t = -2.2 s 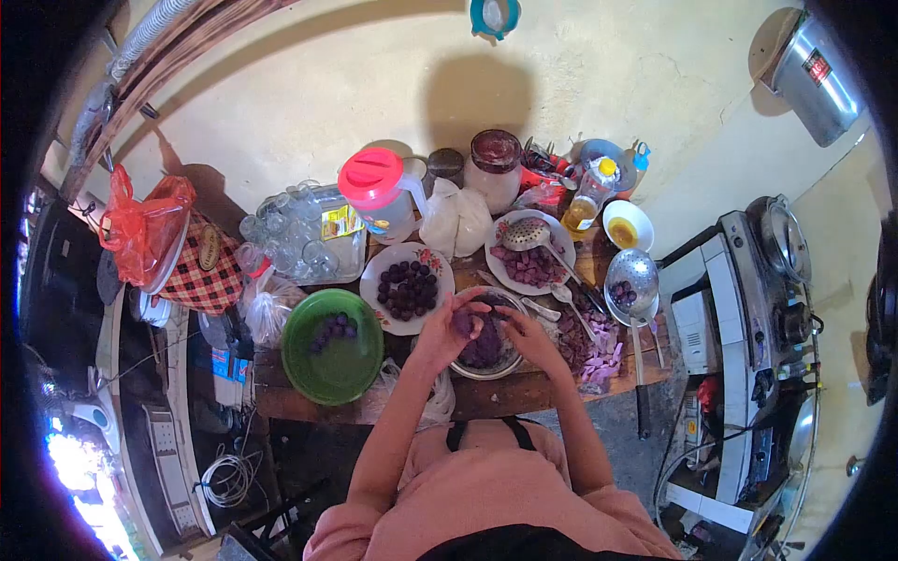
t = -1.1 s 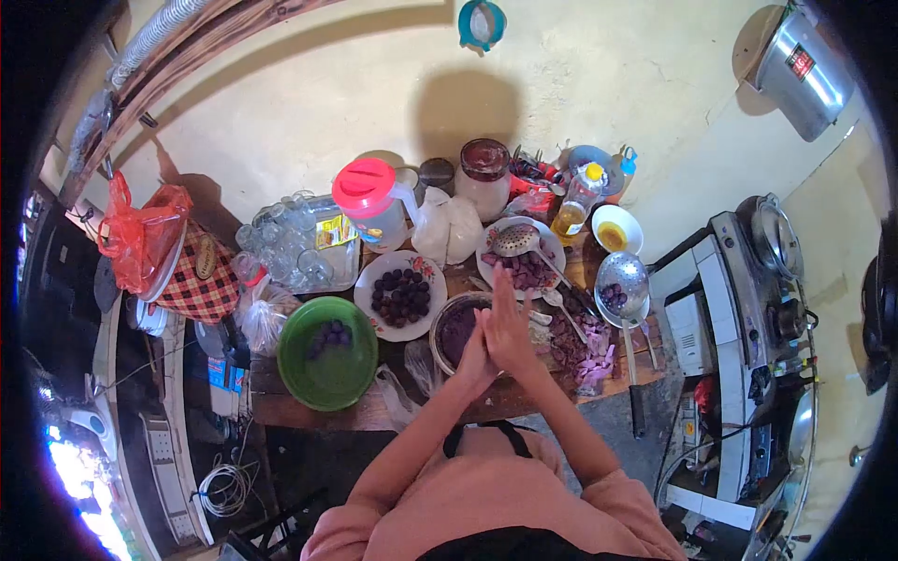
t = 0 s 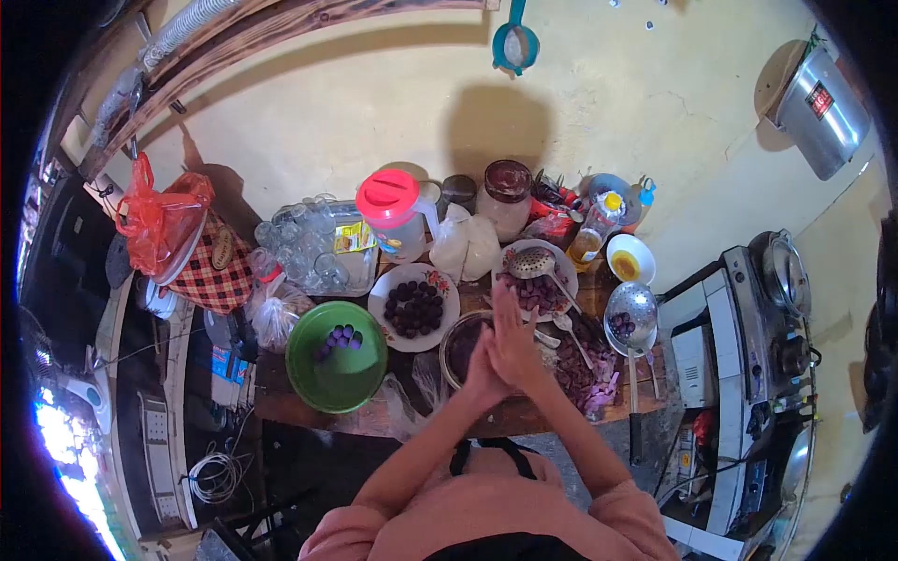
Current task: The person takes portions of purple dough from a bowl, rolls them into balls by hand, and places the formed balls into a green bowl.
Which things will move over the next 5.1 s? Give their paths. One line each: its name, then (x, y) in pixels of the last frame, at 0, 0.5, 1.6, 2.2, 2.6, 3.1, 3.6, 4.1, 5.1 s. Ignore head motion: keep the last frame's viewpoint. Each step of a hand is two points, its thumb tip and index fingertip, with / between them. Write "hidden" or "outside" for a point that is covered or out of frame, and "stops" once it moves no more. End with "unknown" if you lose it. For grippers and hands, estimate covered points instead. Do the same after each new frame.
left hand: (459, 326)/(507, 307) (451, 328)/(490, 306) (459, 338)/(499, 306) (456, 326)/(500, 309) (469, 331)/(507, 309) (436, 317)/(484, 302) (466, 314)/(501, 305) (472, 307)/(507, 302) (470, 307)/(520, 298)
right hand: (473, 338)/(487, 294) (463, 346)/(472, 306) (449, 358)/(454, 310) (464, 355)/(458, 311) (449, 368)/(445, 318) (460, 359)/(454, 318) (451, 356)/(439, 313) (506, 316)/(515, 266) (441, 364)/(435, 310)

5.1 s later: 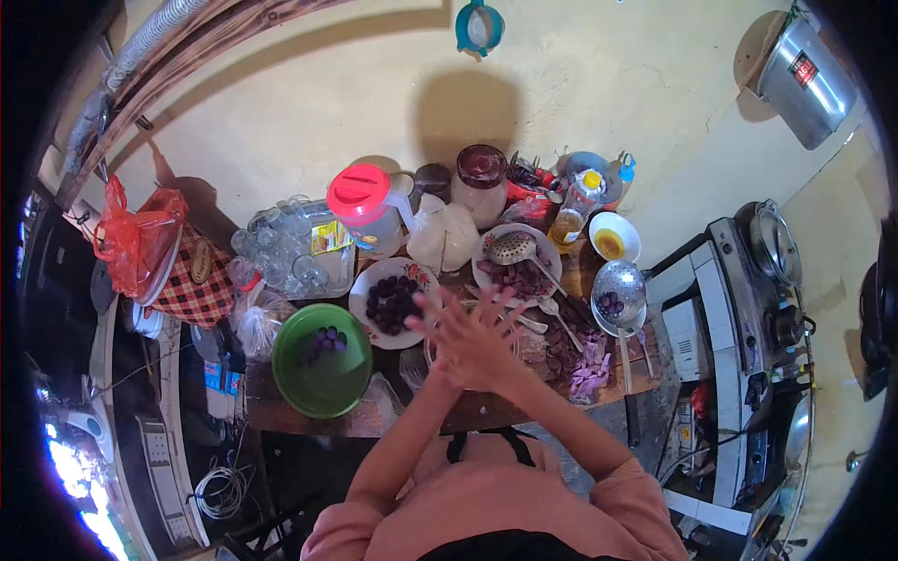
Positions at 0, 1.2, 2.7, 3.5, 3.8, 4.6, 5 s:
left hand: (449, 300)/(500, 287) (446, 304)/(491, 284) (470, 305)/(517, 303) (491, 313)/(529, 307) (479, 326)/(511, 316) (305, 379)/(324, 380) (293, 385)/(301, 378)
right hand: (421, 363)/(411, 308) (430, 356)/(417, 309) (447, 361)/(447, 304) (459, 329)/(469, 274) (460, 325)/(471, 273) (474, 331)/(486, 328) (447, 326)/(479, 332)

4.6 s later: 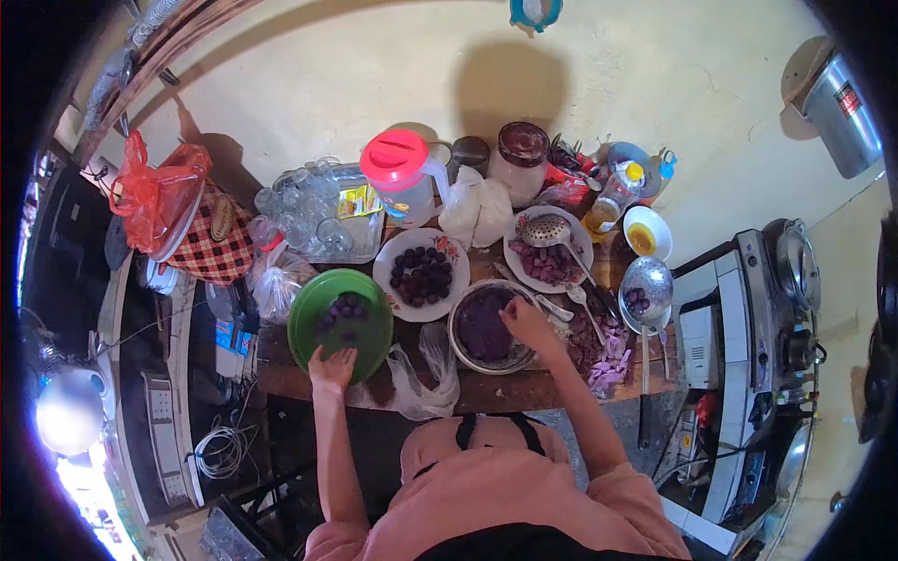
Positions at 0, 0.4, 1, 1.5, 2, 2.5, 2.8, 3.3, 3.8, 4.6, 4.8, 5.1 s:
small piece of purple dough: hidden hidden hidden hidden (493, 330) (470, 339) (428, 352) (385, 354) (394, 347) (406, 346) (407, 348) (427, 349)
left hand: (320, 345)/(340, 347) (308, 351)/(317, 344) (284, 368)/(289, 358) (330, 333)/(339, 318) (490, 315)/(505, 321) (465, 321)/(459, 338) (425, 316)/(413, 347) (376, 325)/(378, 345) (385, 322)/(392, 331) (401, 321)/(407, 330) (401, 323)/(408, 332) (426, 325)/(431, 335)
right hand: (501, 311)/(512, 310) (473, 304)/(505, 313) (482, 303)/(496, 308) (482, 307)/(489, 313) (465, 372)/(491, 340) (478, 324)/(495, 313) (485, 311)/(513, 320) (492, 308)/(511, 314) (479, 363)/(507, 346) (477, 354)/(496, 348) (476, 349)/(503, 345) (464, 348)/(493, 344)

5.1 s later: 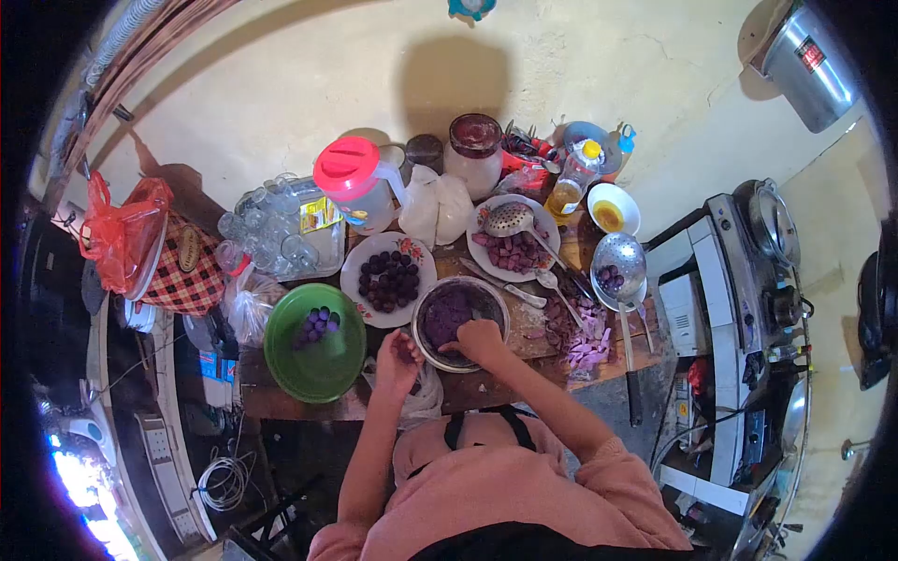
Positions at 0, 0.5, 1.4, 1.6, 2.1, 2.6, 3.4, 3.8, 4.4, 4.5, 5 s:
small piece of purple dough: (401, 353) (404, 351) (436, 347) (402, 348) (394, 349) hidden hidden hidden hidden hidden hidden
left hand: (397, 330)/(403, 339) (394, 328)/(403, 338) (432, 315)/(436, 338) (391, 313)/(395, 340) (386, 315)/(405, 333) (436, 297)/(468, 301) (388, 307)/(404, 336) (425, 330)/(404, 348) (426, 335)/(411, 349) (425, 335)/(411, 349) (433, 341)/(423, 362)
right hand: (439, 348)/(468, 340) (443, 343)/(463, 340) (460, 346)/(472, 326) (498, 314)/(500, 315) (473, 313)/(466, 314) (446, 343)/(447, 328) (470, 308)/(477, 305) (442, 316)/(466, 300) (437, 312)/(470, 292) (437, 313)/(470, 292) (561, 300)/(569, 296)

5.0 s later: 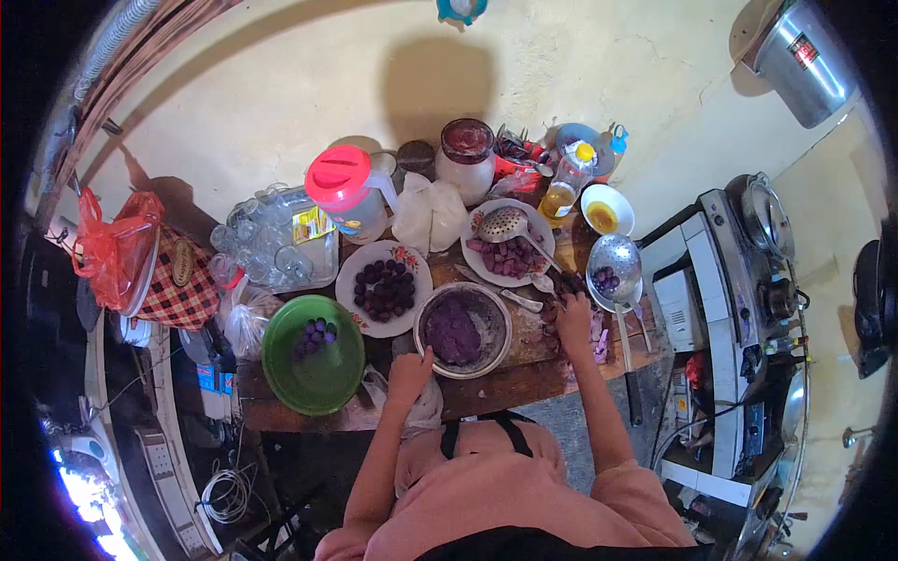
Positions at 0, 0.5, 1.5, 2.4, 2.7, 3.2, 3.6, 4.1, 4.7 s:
metal fork: (643, 327) (643, 327) (470, 302) (480, 317) (480, 326) (481, 329) (485, 325) (486, 325) (642, 327)
left hand: (431, 349)/(422, 370) (432, 353)/(420, 368) (432, 348)/(423, 365) (433, 342)/(427, 359) (430, 338)/(426, 358) (410, 329)/(407, 344) (458, 333)/(459, 311) (451, 342)/(452, 321) (451, 340)/(447, 321)
right hand: (558, 304)/(566, 300) (567, 298)/(569, 301) (485, 315)/(483, 310) (502, 334)/(501, 325) (504, 348)/(500, 331) (506, 355)/(502, 338) (508, 350)/(507, 339) (511, 352)/(509, 336) (563, 310)/(563, 301)

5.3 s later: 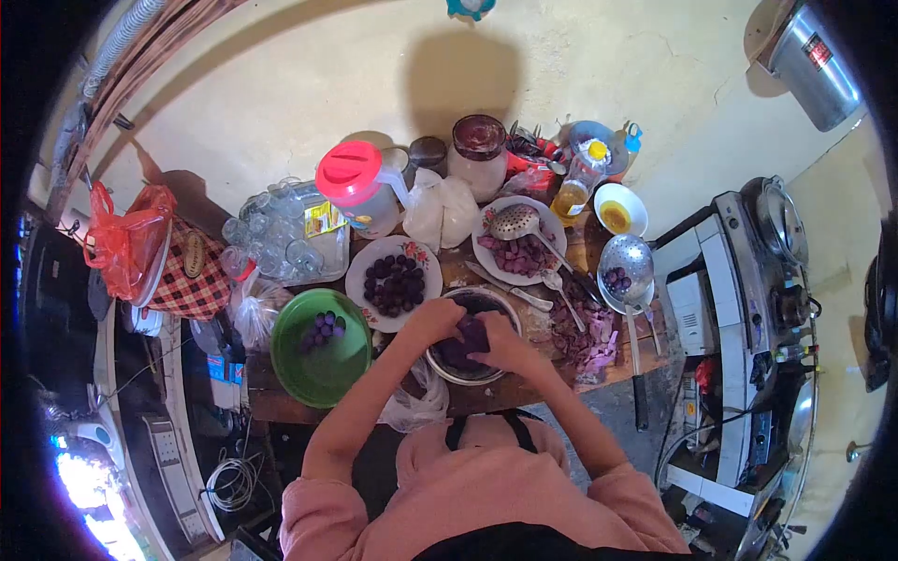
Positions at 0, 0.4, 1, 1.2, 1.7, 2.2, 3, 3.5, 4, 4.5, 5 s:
small piece of purple dough: hidden hidden hidden hidden hidden hidden (382, 355) (382, 356) (393, 350) (429, 340) (430, 340)
large lump of purple dough: (466, 341) (456, 339) (447, 344) (446, 345) (443, 343) (443, 337) (443, 341) (442, 341) (443, 339) (452, 339) (452, 339)
left hand: (457, 340)/(452, 321) (454, 328)/(442, 299) (387, 327)/(377, 314) (390, 329)/(382, 317) (387, 332)/(379, 323) (372, 325)/(396, 341) (364, 326)/(378, 332) (367, 327)/(375, 330) (377, 319)/(395, 317) (412, 308)/(441, 304) (411, 307)/(427, 310)
right hand: (474, 350)/(481, 312) (453, 349)/(467, 311) (466, 352)/(451, 316) (464, 346)/(443, 319) (449, 354)/(437, 331) (447, 349)/(435, 329) (450, 353)/(440, 336) (449, 329)/(441, 317) (450, 319)/(448, 308) (449, 330)/(442, 317) (488, 308)/(483, 290)

